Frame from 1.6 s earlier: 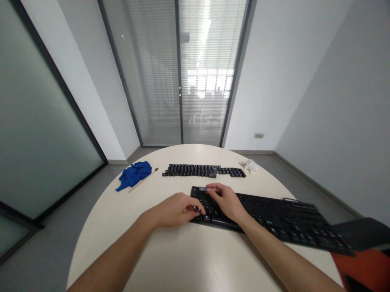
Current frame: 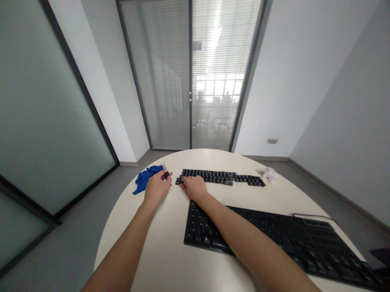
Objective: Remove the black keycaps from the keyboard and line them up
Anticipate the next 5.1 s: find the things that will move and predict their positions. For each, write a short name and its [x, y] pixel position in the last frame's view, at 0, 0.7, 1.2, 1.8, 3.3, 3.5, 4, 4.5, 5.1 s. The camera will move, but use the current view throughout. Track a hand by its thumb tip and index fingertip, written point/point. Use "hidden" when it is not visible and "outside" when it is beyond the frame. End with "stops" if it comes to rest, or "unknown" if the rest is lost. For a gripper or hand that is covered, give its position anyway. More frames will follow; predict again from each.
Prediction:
wire keycap puller: [166, 174] [180, 177] [202, 205] [210, 216] [224, 216] [229, 211] [239, 202] stops
black keyboard: [268, 238] [268, 238] [270, 239] [271, 237] [277, 239] [278, 239] [279, 240] stops
small black keycap: hidden hidden hidden hidden hidden [219, 219] [225, 208] [225, 210] [227, 211]
left hand: [170, 177]/[171, 175] [185, 180]/[186, 176] [208, 214]/[211, 211] [214, 227]/[218, 224] [211, 238]/[212, 229] [214, 225]/[215, 220] [221, 215]/[222, 209] [222, 216]/[224, 211] [226, 217]/[229, 213]
right hand: [182, 185]/[184, 183] [190, 189]/[190, 185] [226, 256]/[212, 214] [228, 254]/[214, 214] [221, 218]/[217, 217] [226, 211]/[223, 213] [235, 202]/[232, 199] [236, 202]/[233, 199] [238, 200]/[234, 199]

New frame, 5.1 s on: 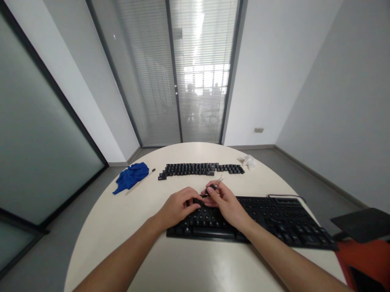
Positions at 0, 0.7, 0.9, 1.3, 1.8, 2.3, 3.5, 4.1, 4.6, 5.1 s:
wire keycap puller: [211, 188] [210, 189] [214, 186] [213, 187] [211, 189] [212, 189] [209, 190] [201, 204] [192, 208] [191, 208]
small black keycap: [200, 200] [181, 186] [177, 183] [170, 177] [170, 178] [171, 178] [166, 177] stops
left hand: [200, 205]/[203, 201] [202, 211]/[205, 206] [203, 212]/[207, 208] [171, 177]/[172, 174] [172, 180]/[173, 178] [172, 179]/[173, 176] [168, 178]/[169, 176] [182, 192]/[183, 191] [183, 205]/[188, 203] [184, 205]/[188, 205]
right hand: [209, 188]/[208, 187] [208, 189]/[206, 189] [210, 186]/[210, 187] [208, 186]/[208, 188] [207, 189]/[206, 191] [207, 189]/[206, 192] [206, 190]/[205, 193] [195, 207]/[193, 205] [190, 217]/[186, 214] [188, 217]/[184, 215]

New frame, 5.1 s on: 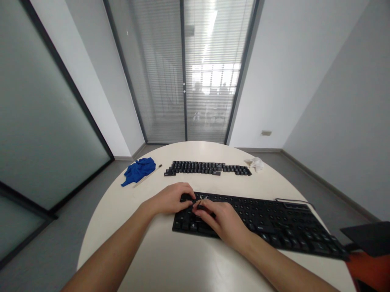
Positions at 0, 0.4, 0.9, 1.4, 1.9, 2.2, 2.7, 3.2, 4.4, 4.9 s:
wire keycap puller: [199, 204] [199, 205] [204, 202] [208, 197] [214, 192] [216, 188] [218, 187] [215, 190] [213, 194] [209, 202]
small black keycap: hidden hidden [198, 215] [200, 208] [204, 201] [206, 202] [194, 179] [176, 172] stops
left hand: [192, 202]/[196, 202] [190, 202]/[195, 201] [191, 208]/[194, 209] [197, 223]/[198, 213] [203, 211]/[204, 202] [205, 205]/[208, 202] [193, 181]/[195, 177] [179, 174]/[180, 171] [177, 175]/[179, 171] [190, 182]/[192, 177]
right hand: [197, 213]/[192, 211] [197, 214]/[195, 213] [200, 205]/[198, 209] [204, 200]/[200, 201] [209, 193]/[206, 193] [214, 189]/[210, 187] [214, 188]/[211, 186] [210, 191]/[207, 190] [208, 196]/[205, 196] [205, 206]/[204, 209]

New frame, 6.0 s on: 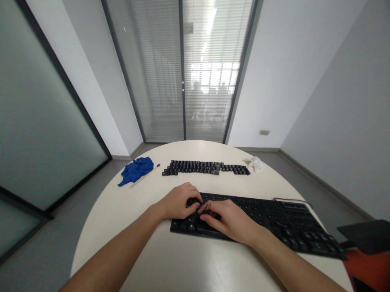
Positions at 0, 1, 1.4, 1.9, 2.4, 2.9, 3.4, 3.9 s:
wire keycap puller: [205, 208] [216, 190] [218, 188] [219, 187] [221, 186] [217, 189] stops
small black keycap: hidden [208, 204] [208, 198] [211, 197] [198, 173] [181, 173] stops
left hand: [198, 204]/[202, 205] [206, 212]/[207, 206] [207, 203]/[205, 198] [209, 204]/[212, 202] [196, 175]/[197, 170] [182, 175]/[184, 171] stops
right hand: [203, 217]/[201, 216] [211, 193]/[208, 192] [214, 189]/[211, 188] [213, 189]/[211, 188] [215, 188]/[213, 187] [212, 191]/[211, 191] stops

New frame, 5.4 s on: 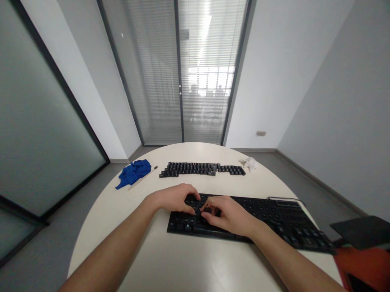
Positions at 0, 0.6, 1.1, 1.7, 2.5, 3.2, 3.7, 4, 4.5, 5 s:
wire keycap puller: [208, 208] [209, 201] [215, 190] [218, 186] [219, 185] [217, 185] [217, 186] [217, 188] [215, 198] [214, 203]
small black keycap: hidden [205, 217] [205, 204] [206, 198] [196, 172] [180, 175] stops
left hand: [193, 213]/[200, 201] [199, 230]/[201, 208] [205, 212]/[204, 204] [206, 202]/[208, 197] [196, 174]/[197, 169] [181, 177]/[183, 174] [181, 177]/[182, 173] [181, 176]/[182, 173] [184, 176]/[185, 172] [200, 204]/[204, 196]
right hand: [205, 215]/[202, 214] [205, 206]/[206, 214] [208, 193]/[207, 200] [213, 186]/[208, 187] [214, 184]/[210, 186] [212, 186]/[209, 189] [212, 187]/[208, 189] [212, 188]/[207, 190] [209, 199]/[207, 206] [208, 208]/[210, 215]

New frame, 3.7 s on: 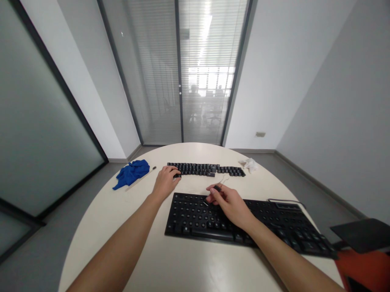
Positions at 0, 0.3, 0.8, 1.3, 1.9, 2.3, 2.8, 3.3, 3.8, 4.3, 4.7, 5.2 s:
wire keycap puller: [216, 188] [216, 190] [214, 200] [213, 205] [212, 207] [215, 204] [216, 205] [217, 201] [223, 189] [224, 185] stops
small black keycap: hidden hidden hidden hidden hidden hidden hidden [213, 219] [210, 202] [209, 197] [211, 196] [213, 198]
left hand: [180, 177]/[181, 174] [180, 177]/[181, 174] [182, 177]/[184, 173] [199, 206]/[203, 198] [199, 222]/[205, 207] [202, 228]/[204, 211] [206, 233]/[206, 213] [206, 234]/[207, 212] [209, 205]/[210, 201] [211, 202]/[213, 195] [209, 197]/[212, 192] [213, 201]/[217, 199]
right hand: [211, 189]/[207, 191] [211, 190]/[207, 192] [208, 202]/[206, 209] [207, 211]/[209, 218] [208, 215]/[204, 217] [210, 211]/[210, 218] [209, 211]/[210, 216] [210, 205]/[209, 211] [216, 189]/[212, 192] [218, 186]/[212, 186] stops

